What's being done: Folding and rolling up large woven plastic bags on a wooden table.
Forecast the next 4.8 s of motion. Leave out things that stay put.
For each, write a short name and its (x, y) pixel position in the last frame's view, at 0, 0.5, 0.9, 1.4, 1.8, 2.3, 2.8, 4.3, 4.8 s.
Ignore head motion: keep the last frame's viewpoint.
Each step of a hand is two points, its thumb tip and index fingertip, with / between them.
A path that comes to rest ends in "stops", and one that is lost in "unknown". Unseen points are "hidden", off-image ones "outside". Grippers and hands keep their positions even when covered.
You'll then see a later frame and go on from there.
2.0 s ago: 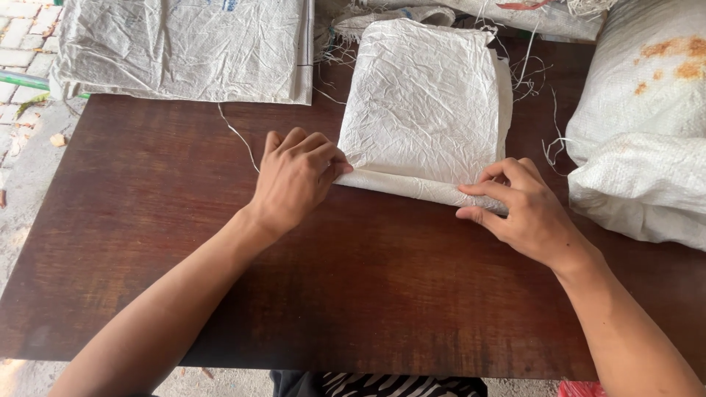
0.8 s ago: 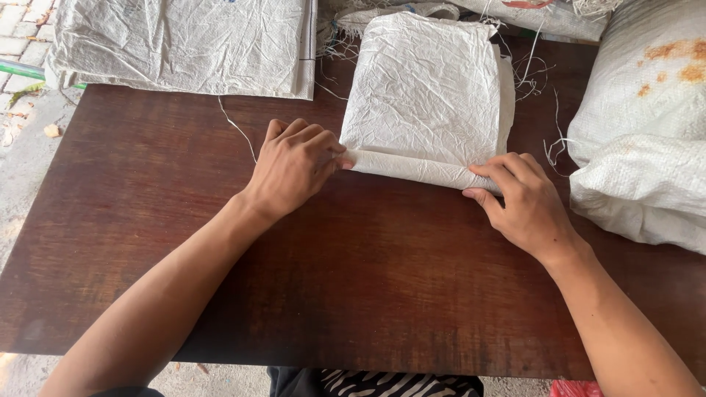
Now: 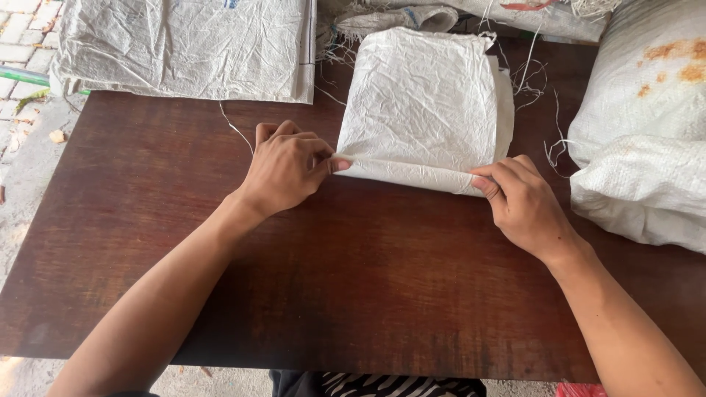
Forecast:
left hand: (344, 166)/(326, 164) (348, 158)/(314, 184) (347, 160)/(316, 183) (347, 185)/(347, 158) (350, 173)/(340, 153) (338, 158)/(328, 146) (348, 157)/(327, 144) (343, 157)/(327, 160) (343, 174)/(335, 148)
right hand: (472, 182)/(473, 173) (470, 188)/(479, 176) (466, 207)/(473, 180) (469, 193)/(474, 173) (471, 189)/(474, 169) (465, 205)/(470, 168) (470, 196)/(474, 169) (466, 201)/(476, 169) (468, 191)/(481, 159)

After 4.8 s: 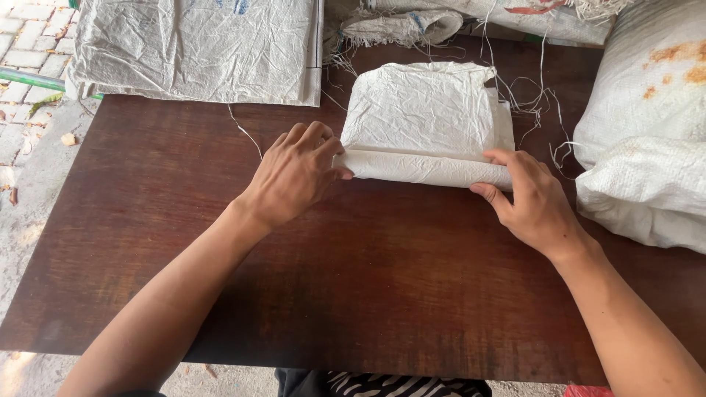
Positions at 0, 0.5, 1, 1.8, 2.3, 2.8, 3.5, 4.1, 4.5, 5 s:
white woven plastic bag: (426, 127) (423, 134) (419, 146) (417, 155) (417, 157) (418, 156) (420, 159) (417, 162) stops
left hand: (346, 175)/(338, 150) (338, 164)/(337, 154) (344, 150)/(316, 175) (353, 175)/(340, 169) (354, 217)/(347, 177) (350, 211)/(346, 167) (358, 180)/(339, 166) (358, 161)/(324, 172) (358, 195)/(343, 153) (351, 187)/(346, 154)
right hand: (471, 192)/(483, 159) (468, 204)/(478, 163) (472, 197)/(480, 170) (475, 194)/(479, 173) (476, 189)/(481, 170) (474, 189)/(480, 172) (466, 198)/(481, 171) (460, 204)/(473, 175) (463, 201)/(473, 176) (465, 197)/(476, 162)

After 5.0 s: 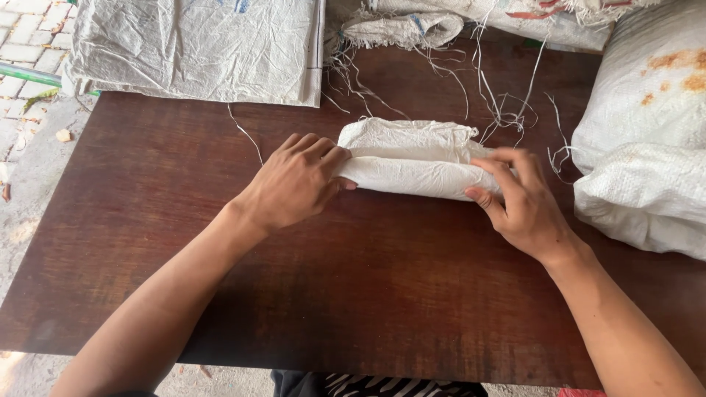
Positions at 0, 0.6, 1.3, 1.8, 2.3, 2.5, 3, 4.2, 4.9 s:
white woven plastic bag: (415, 163) (412, 176) (413, 175) (413, 177) (414, 193) stops
left hand: (351, 186)/(347, 153) (354, 163)/(328, 144) (359, 170)/(340, 158) (376, 199)/(353, 148) (383, 214)/(352, 154) (382, 214)/(353, 158) (377, 213)/(355, 157) (372, 212)/(356, 162) (375, 213)/(383, 157)
right hand: (465, 196)/(476, 162) (459, 204)/(467, 166) (457, 205)/(467, 163) (457, 206)/(471, 169) (455, 205)/(465, 181) (454, 211)/(464, 170) (449, 221)/(461, 170) (454, 208)/(434, 175) (442, 221)/(437, 172)

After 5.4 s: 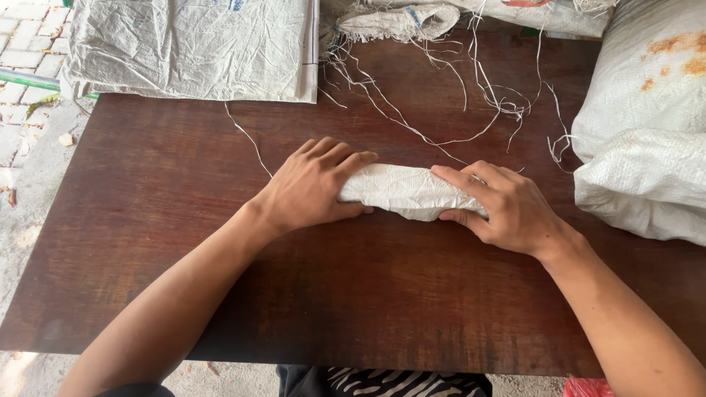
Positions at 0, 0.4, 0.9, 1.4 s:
left hand: (368, 212)/(372, 154) (366, 210)/(384, 157) stops

